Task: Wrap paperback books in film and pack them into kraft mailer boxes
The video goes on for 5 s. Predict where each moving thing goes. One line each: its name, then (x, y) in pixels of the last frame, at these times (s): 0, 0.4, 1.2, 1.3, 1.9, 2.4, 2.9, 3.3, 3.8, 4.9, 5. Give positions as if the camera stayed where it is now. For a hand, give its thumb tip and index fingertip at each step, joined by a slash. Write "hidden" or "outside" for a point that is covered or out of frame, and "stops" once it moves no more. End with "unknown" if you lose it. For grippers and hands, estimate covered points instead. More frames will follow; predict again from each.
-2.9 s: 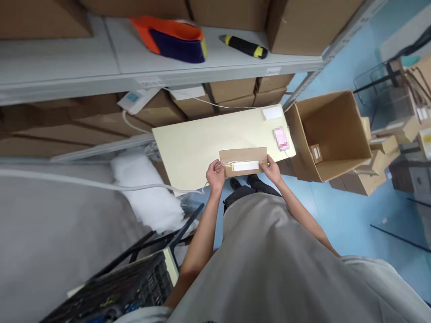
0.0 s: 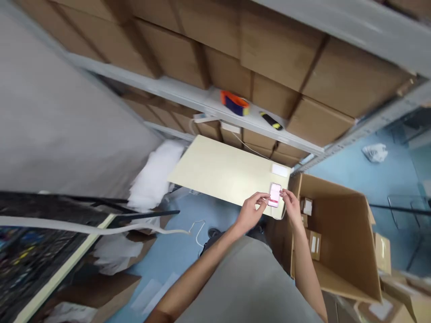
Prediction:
pink paperback book with waterfall cover: hidden outside outside outside outside outside (10, 218) (137, 178) (175, 158) (162, 125) (164, 121)
left hand: (267, 200)/(272, 198) (105, 217)/(116, 211) outside outside outside outside outside (107, 181)/(122, 173) (168, 159)/(174, 157) (142, 130)/(162, 126) (142, 126)/(161, 123)
right hand: (283, 192)/(280, 190) (131, 201)/(148, 195) outside outside outside outside (3, 213)/(57, 201) (128, 190)/(148, 183) (169, 168)/(183, 167) (147, 137)/(166, 136) (150, 135)/(170, 133)

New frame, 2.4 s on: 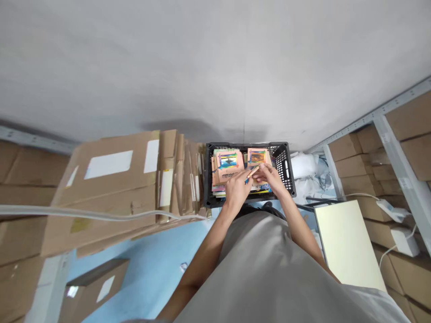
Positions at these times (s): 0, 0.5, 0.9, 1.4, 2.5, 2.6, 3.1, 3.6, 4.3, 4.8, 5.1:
pink paperback book with waterfall cover: (253, 172) (332, 215) (381, 255) (414, 275) outside outside outside outside outside outside outside
left hand: (249, 177)/(254, 171) (325, 213)/(332, 219) (374, 245)/(368, 234) (420, 280)/(408, 267) outside outside outside outside outside outside outside
right hand: (260, 163)/(257, 167) (346, 223)/(338, 217) (392, 276)/(381, 264) (427, 297)/(414, 288) outside outside outside outside outside outside outside

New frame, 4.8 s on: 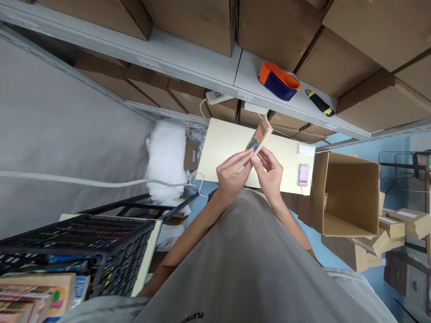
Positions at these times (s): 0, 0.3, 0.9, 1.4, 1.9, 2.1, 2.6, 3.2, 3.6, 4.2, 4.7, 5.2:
pink paperback book with waterfall cover: (259, 136) (263, 141) (253, 143) (268, 148) (251, 144) (258, 146) (255, 152) (258, 149) (257, 151) (254, 162) (256, 158) (252, 155)
left hand: (258, 158)/(256, 154) (252, 153)/(246, 141) (247, 152)/(246, 151) (249, 155)/(247, 144) (248, 157)/(248, 152) (260, 167)/(263, 159) (245, 155)/(245, 154) (249, 159)/(249, 152) (251, 158)/(247, 152) (246, 160)/(242, 149) (245, 159)/(243, 155) (243, 153)/(242, 151)
right hand: (253, 156)/(255, 144) (271, 151)/(263, 149) (276, 156)/(275, 143) (272, 155)/(265, 152) (266, 157)/(268, 142) (256, 160)/(254, 153) (263, 157)/(259, 151) (262, 155)/(259, 150) (264, 157)/(259, 152) (266, 164)/(264, 154) (265, 163)/(262, 164) (265, 164)/(259, 160)

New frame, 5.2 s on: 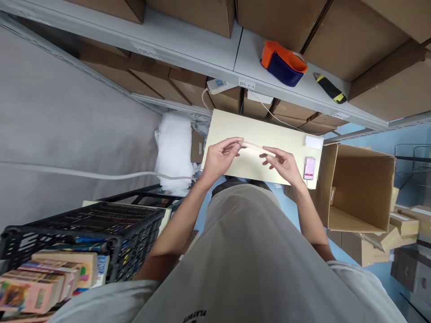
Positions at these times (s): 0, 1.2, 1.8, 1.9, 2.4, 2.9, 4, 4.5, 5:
pink paperback book with waterfall cover: (253, 146) (249, 140) (223, 139) (221, 133) (225, 127) stops
left hand: (242, 144)/(242, 142) (241, 149)/(242, 143) (225, 156)/(229, 145) (223, 152)/(226, 143) (216, 161)/(221, 155) (204, 166)/(205, 164) (217, 159)/(219, 158) (228, 157)/(227, 153) (217, 154)/(216, 154)
right hand: (266, 156)/(261, 152) (251, 150)/(253, 136) (223, 141)/(225, 144) (223, 134)/(224, 137) (228, 140)/(231, 140) (204, 158)/(209, 160) (192, 149)/(189, 147) unknown

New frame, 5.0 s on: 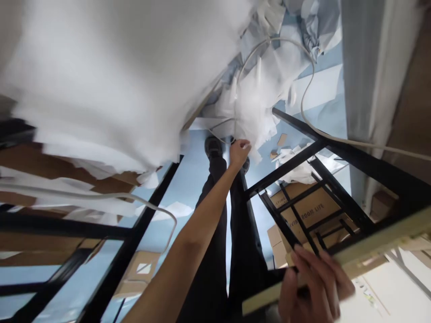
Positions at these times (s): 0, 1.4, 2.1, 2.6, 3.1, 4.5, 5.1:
translucent white wrapping film sheet: (255, 112) (323, 270) (312, 262) (325, 263) (327, 253) (335, 261) (336, 262)
left hand: (249, 146)/(249, 142) (341, 268)/(340, 250) (324, 263)/(329, 248) (325, 259)/(331, 244) (345, 256)/(342, 242) (316, 276)/(312, 268) (354, 218)/(353, 216)
right hand: (291, 265)/(290, 261) (366, 276)/(349, 266) (302, 287)/(302, 280) (352, 275)/(351, 263) unknown

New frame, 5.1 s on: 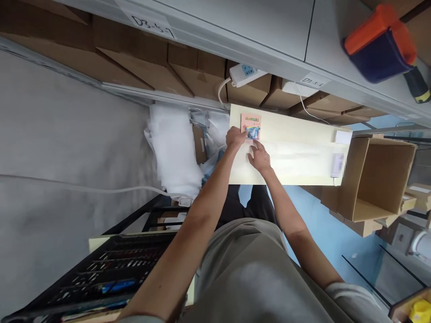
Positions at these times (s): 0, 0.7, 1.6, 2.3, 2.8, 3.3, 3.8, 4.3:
pink paperback book with waterfall cover: (251, 127) (256, 151) (255, 158) (256, 158) (255, 156) (257, 156) (273, 154) (275, 154)
translucent white wrapping film sheet: (284, 159) (284, 159) (288, 161) (291, 161) (292, 160) (291, 159) (298, 161) (298, 159)
left hand: (246, 133)/(243, 133) (249, 155)/(246, 157) (240, 162)/(239, 160) (249, 161)/(248, 162) (255, 158)/(255, 157) (250, 158)/(248, 160) (271, 161)/(270, 160) (277, 159)/(275, 156)
right hand: (248, 154)/(247, 148) (258, 154)/(258, 153) (259, 162)/(260, 157) (255, 163)/(254, 162) (258, 163)/(258, 165) (264, 164)/(262, 163) (268, 162)/(263, 161) (283, 161)/(279, 159)

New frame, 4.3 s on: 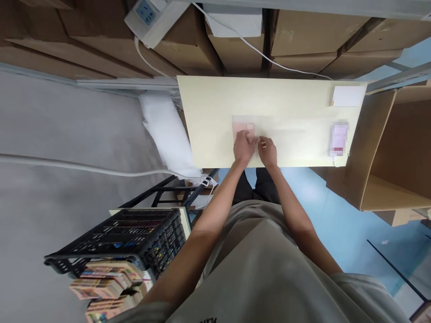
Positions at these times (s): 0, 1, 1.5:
pink paperback book with waterfall cover: (244, 133) (202, 135) (219, 128)
translucent white wrapping film sheet: (283, 136) (242, 130) (251, 128)
left hand: (251, 139)/(248, 135) (197, 141)/(194, 137) (229, 137)/(226, 132)
right hand: (258, 141)/(256, 138) (214, 144)/(214, 137) (226, 135)/(229, 132)

